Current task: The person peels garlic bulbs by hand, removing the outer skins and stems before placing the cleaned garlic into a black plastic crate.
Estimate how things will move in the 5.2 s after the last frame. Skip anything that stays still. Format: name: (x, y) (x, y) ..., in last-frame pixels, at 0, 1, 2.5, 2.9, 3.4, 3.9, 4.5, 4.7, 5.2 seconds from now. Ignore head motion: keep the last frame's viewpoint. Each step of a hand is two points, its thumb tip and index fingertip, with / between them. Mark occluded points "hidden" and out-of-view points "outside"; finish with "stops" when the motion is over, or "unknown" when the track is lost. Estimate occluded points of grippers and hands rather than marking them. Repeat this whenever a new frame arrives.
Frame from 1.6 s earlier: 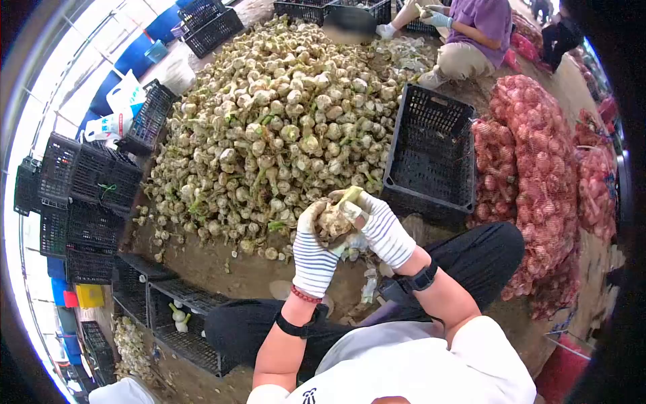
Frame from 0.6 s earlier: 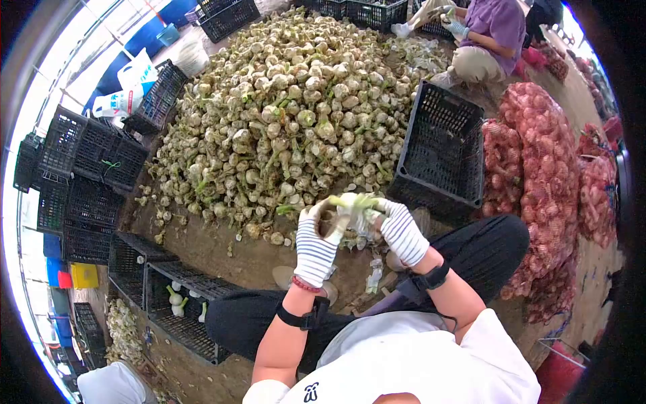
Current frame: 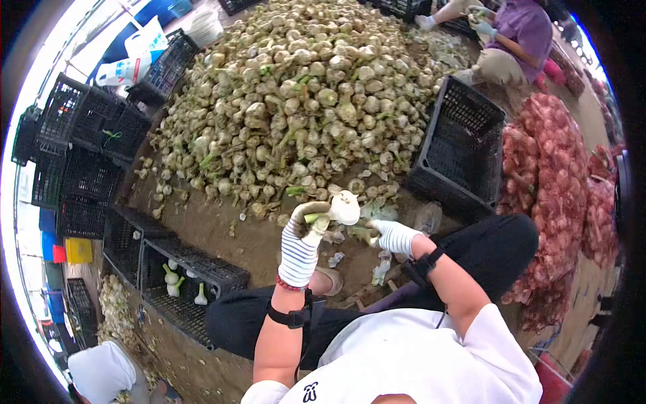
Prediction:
garlic bulb: (344, 208) (341, 214) (195, 296) (195, 296) (195, 296) (195, 296) hidden hidden hidden
garlic bulb: hidden hidden (332, 216) (332, 211) (337, 212) (358, 228) (356, 227) (354, 220) (363, 218)
left hand: (327, 219)/(325, 208) (321, 224)/(321, 218) (348, 231)/(327, 202) (354, 227)/(321, 199) (358, 227)/(324, 198) (334, 203)/(340, 200) (350, 215)/(345, 213) (353, 209)/(345, 208) (348, 209)/(351, 202)
right hand: (374, 238)/(367, 225) (384, 209)/(382, 204) (386, 202)/(383, 192) (345, 200)/(335, 192) (355, 202)/(345, 195) (381, 249)/(368, 245) (366, 233)/(359, 236) (366, 226)/(359, 229) (401, 213)/(393, 214)

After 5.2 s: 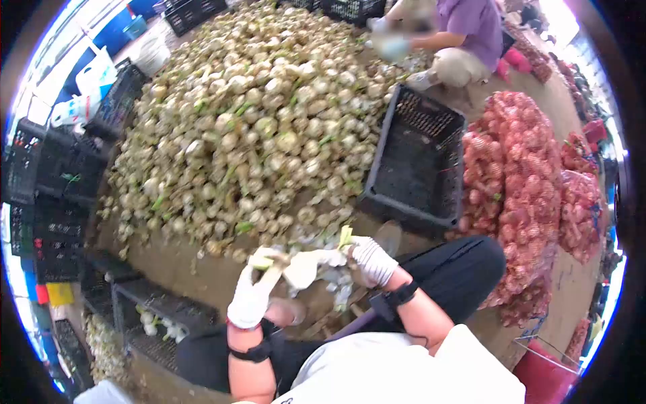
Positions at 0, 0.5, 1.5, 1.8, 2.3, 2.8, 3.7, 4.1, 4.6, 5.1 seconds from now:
garlic bulb: (300, 270) (275, 250) (175, 278) (127, 316) hidden hidden hidden hidden hidden hidden
garlic bulb: hidden hidden hidden (301, 211) (268, 248) (271, 267) (289, 278) (317, 249) (300, 264) (255, 247)
left hand: (278, 269)/(280, 262) (245, 256)/(261, 245) (174, 294)/(172, 286) (144, 308)/(149, 298) (261, 256)/(258, 239) (291, 279)/(256, 256) (267, 251)/(298, 257) (308, 254)/(302, 243) (277, 262)/(279, 257) (237, 258)/(255, 247)
right hand: (345, 254)/(337, 255) (315, 286)/(314, 266) (268, 279)/(266, 279) (305, 225)/(301, 212) (288, 233)/(281, 230) (281, 265)/(272, 247) (318, 295)/(306, 292) (328, 271)/(320, 273) (337, 273)/(330, 269) (281, 275)/(278, 262)

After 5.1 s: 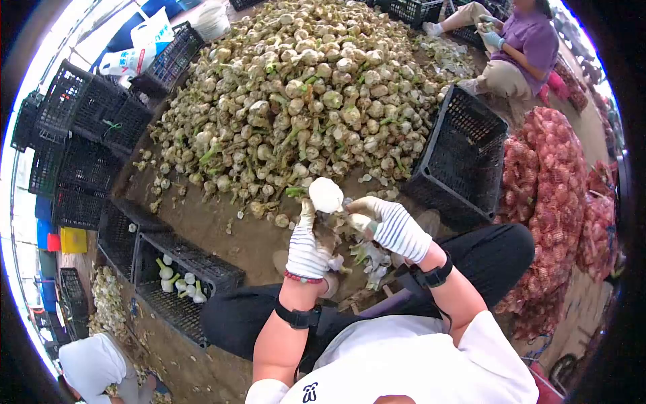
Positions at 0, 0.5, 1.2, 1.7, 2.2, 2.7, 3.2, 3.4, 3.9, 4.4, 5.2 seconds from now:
garlic bulb: (325, 195) (307, 207) (165, 256) hidden hidden hidden hidden hidden hidden hidden hidden
garlic bulb: hidden hidden (372, 197) (327, 207) (333, 228) (344, 220) (359, 227) (353, 224) (350, 217) (311, 220) hidden
left hand: (307, 202)/(324, 196) (290, 214)/(305, 210) (181, 251)/(190, 243) (332, 215)/(324, 200) (347, 241)/(321, 217) (348, 230)/(335, 209) (352, 218)/(348, 209) (343, 217)/(344, 213) (349, 236)/(351, 223) (292, 232)/(294, 224) (275, 214)/(281, 209)
right hand: (353, 221)/(348, 211) (329, 219)/(327, 206) (371, 199)/(379, 190) (345, 210)/(342, 196) (346, 226)/(336, 213) (362, 219)/(355, 207) (378, 231)/(372, 223) (387, 221)/(383, 209) (368, 227)/(365, 216) (365, 225)/(350, 213) (364, 207)/(367, 199)

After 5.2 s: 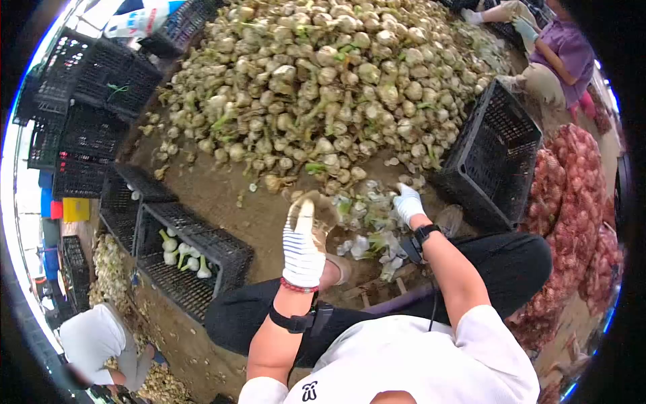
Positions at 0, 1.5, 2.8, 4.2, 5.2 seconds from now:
garlic bulb: hidden (335, 223) (355, 220) (384, 207) (383, 220)
left hand: (302, 204)/(309, 197) (345, 236)/(321, 214) (354, 224)/(337, 200) (372, 214)/(375, 208) (380, 243)/(387, 230)
right hand: (390, 195)/(394, 186) (352, 225)/(338, 207) (381, 219)/(375, 208) (418, 212)/(415, 194) (398, 226)/(398, 220)

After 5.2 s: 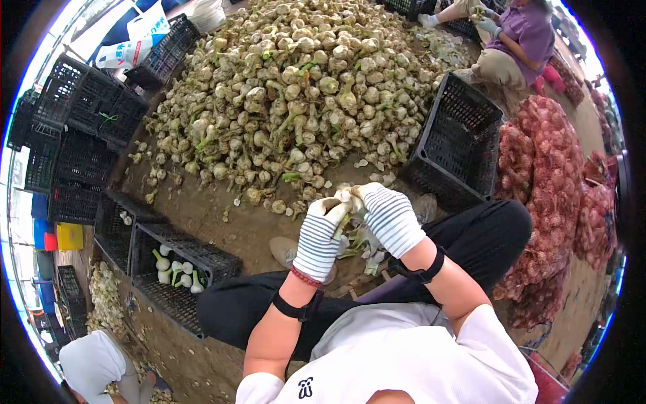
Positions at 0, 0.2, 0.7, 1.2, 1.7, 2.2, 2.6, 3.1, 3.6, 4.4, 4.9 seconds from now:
garlic bulb: (344, 197) (346, 197) (328, 198) (183, 233) hidden hidden hidden hidden hidden hidden hidden
garlic bulb: hidden hidden hidden hidden hidden (311, 182) (315, 179) (316, 193) (317, 193) (326, 200) (321, 199)
left hand: (344, 217)/(349, 204) (346, 218)/(350, 208) (309, 197)/(311, 192) (173, 244)/(172, 239) (225, 206)/(232, 196) (282, 190)/(275, 181) (321, 196)/(301, 172) (328, 210)/(304, 184) (302, 193)/(299, 173) (318, 202)/(314, 196) (320, 215)/(316, 206)
right hand: (359, 202)/(359, 197) (364, 198)/(363, 190) (351, 204)/(349, 176) (321, 235)/(304, 211) (342, 202)/(341, 195) (317, 177)/(317, 174) (333, 170)/(313, 168) (335, 189)/(320, 178) (345, 198)/(336, 186) (360, 202)/(359, 186) (346, 198)/(344, 191)

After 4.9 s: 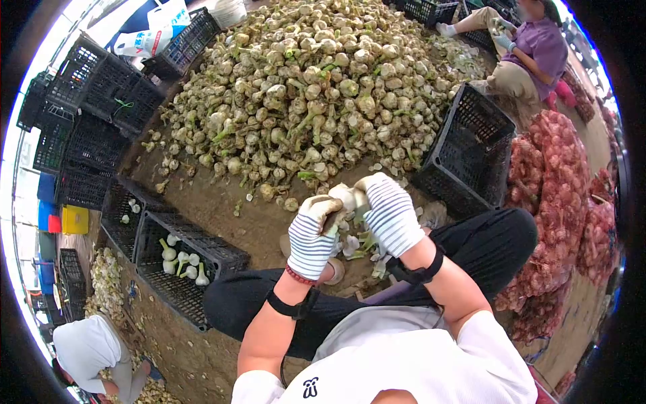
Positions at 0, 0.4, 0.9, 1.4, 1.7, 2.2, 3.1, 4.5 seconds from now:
garlic bulb: (341, 197) (329, 203) (147, 241) hidden hidden hidden hidden hidden
garlic bulb: hidden hidden hidden (314, 153) (308, 161) (341, 175) (358, 181) (325, 194)
left hand: (339, 213)/(336, 203) (315, 208)/(306, 203) (145, 252)/(146, 247) (236, 187)/(234, 180) (294, 183)/(281, 173) (349, 194)/(327, 162) (350, 192)/(345, 175) (313, 207)/(310, 201)
right hand: (364, 197)/(363, 191) (371, 201)/(365, 187) (342, 193)/(339, 191) (314, 158)/(311, 148) (315, 160)/(308, 152) (352, 161)/(343, 157) (376, 203)/(368, 191) (368, 191)/(367, 184)

